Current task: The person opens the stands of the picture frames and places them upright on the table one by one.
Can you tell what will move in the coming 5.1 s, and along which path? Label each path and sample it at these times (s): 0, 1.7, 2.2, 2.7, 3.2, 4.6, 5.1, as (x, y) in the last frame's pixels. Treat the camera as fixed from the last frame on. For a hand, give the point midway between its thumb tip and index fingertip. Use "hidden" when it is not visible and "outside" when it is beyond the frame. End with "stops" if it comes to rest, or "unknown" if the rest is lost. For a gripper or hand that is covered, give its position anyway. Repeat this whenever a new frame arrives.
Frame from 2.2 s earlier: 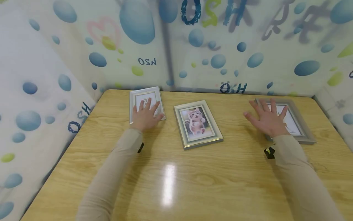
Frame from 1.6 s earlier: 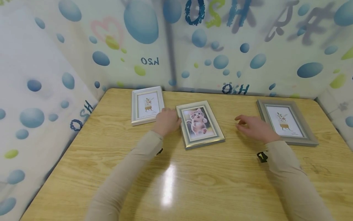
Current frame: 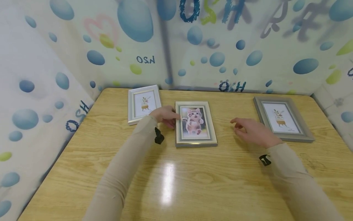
gold picture frame with kitten photo: (195, 123) (207, 126) (202, 120) (196, 121) (197, 121) (198, 122) (199, 113)
left hand: (176, 118) (193, 104) (193, 97) (192, 102) (194, 102) (193, 100) (187, 91)

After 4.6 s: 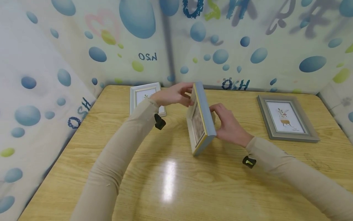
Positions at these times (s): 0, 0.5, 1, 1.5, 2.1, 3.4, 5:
gold picture frame with kitten photo: (200, 121) (202, 112) (201, 100) (199, 89) (202, 81) stops
left hand: (195, 98) (190, 89) (182, 83) (180, 81) (184, 72) (179, 75) (165, 110)
right hand: (202, 121) (212, 116) (227, 116) (231, 122) (232, 123) (259, 117) unknown

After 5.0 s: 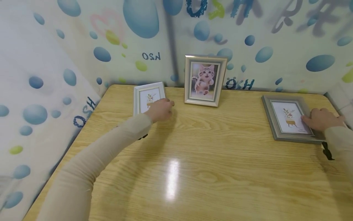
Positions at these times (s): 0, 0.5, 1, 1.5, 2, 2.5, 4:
gray picture frame with plant print: hidden hidden (272, 121) (256, 121) (242, 121) (240, 120) (243, 122)
left hand: (168, 109) (183, 122) (193, 130) (203, 130) (214, 123) (222, 127) (214, 124)

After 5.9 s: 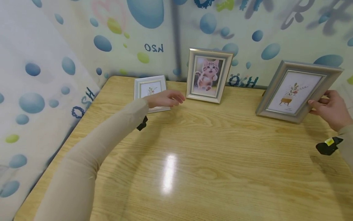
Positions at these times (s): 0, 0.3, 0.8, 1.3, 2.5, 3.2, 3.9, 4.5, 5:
white picture frame with plant print: (151, 93) (151, 93) (151, 93) (151, 93) (151, 95) (150, 97) (150, 106) (154, 107) (164, 110)
left hand: (178, 102) (171, 98) (157, 94) (142, 89) (135, 98) (135, 99) (132, 104) (141, 94) (157, 97)
right hand: (309, 94) (306, 96) (312, 103) (300, 109) (250, 127) (227, 128) (203, 122) (192, 118) (182, 115)

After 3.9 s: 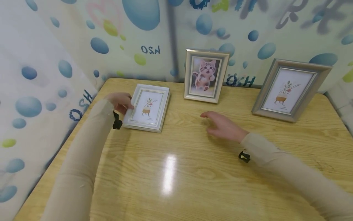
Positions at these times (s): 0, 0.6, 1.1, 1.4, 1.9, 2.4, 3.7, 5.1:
white picture frame with plant print: (148, 107) (151, 108) (162, 110) (172, 113) (181, 116) (184, 117) (181, 114) hidden
left hand: (130, 105) (139, 95) (155, 98) (165, 102) (177, 104) (180, 106) (172, 100) unknown
right hand: (201, 122) (190, 118) (180, 115) (176, 115) (181, 119) (183, 118) (193, 119) unknown

